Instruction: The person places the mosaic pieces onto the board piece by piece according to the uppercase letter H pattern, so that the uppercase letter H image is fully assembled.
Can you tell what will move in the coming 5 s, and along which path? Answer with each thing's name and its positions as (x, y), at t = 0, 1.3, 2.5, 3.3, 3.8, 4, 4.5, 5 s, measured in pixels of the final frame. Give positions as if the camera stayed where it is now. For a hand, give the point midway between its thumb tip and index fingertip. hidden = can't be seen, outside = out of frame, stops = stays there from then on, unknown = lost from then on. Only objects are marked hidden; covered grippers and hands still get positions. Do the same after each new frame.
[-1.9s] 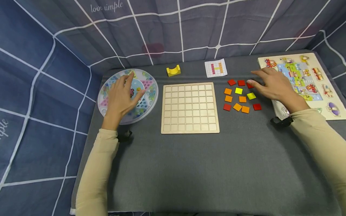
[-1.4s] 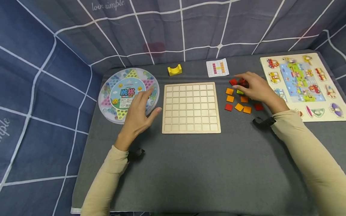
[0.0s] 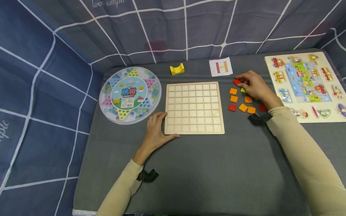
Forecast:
red square mosaic tile: (237, 82) (237, 81) (236, 82) (235, 82) (227, 83) (221, 83) (204, 87) (189, 91)
right hand: (238, 80) (238, 80) (237, 81) (235, 82) (228, 83) (221, 84) (203, 88) (187, 91)

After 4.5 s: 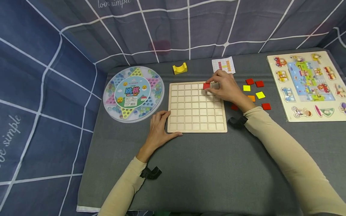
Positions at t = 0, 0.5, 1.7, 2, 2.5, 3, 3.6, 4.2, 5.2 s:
red square mosaic tile: (207, 86) (192, 90) (188, 92) stops
right hand: (206, 87) (190, 90) (186, 93) (186, 93) (186, 93) (186, 93) (186, 93) (195, 92) (237, 107)

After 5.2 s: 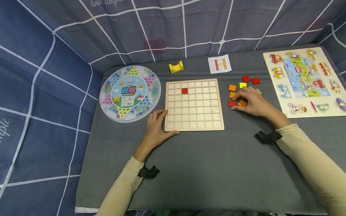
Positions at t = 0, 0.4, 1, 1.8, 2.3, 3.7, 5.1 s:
red square mosaic tile: (231, 104) (231, 103) (231, 104) (227, 101) (216, 99) (186, 95) (185, 97)
right hand: (234, 105) (233, 104) (233, 104) (229, 102) (218, 100) (186, 96) (184, 97)

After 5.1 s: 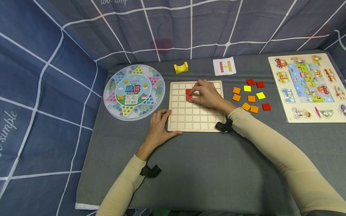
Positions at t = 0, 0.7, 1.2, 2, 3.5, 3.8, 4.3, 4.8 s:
right hand: (189, 98) (188, 98) (188, 99) (221, 89) (247, 79) (245, 79) stops

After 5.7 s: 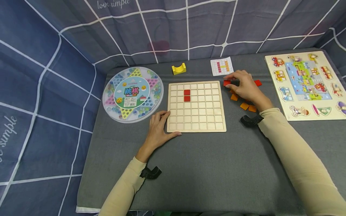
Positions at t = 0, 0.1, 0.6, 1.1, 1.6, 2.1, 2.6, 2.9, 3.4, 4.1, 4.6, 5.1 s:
red square mosaic tile: (227, 83) (221, 85) (192, 100) (188, 105) stops
right hand: (225, 81) (219, 83) (190, 101) (184, 105) (184, 106) (183, 106) (183, 107) (183, 107) (183, 107) (184, 107) (200, 100) (241, 82)

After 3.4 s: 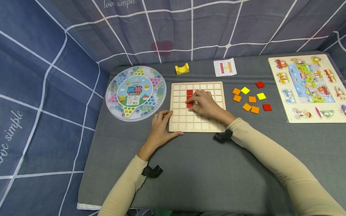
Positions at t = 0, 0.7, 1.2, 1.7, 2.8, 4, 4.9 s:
red square mosaic tile: (260, 85) (260, 85) (260, 85) hidden (251, 85) (247, 86) (246, 86)
right hand: (186, 107) (186, 107) (202, 100) (244, 83) (247, 83) stops

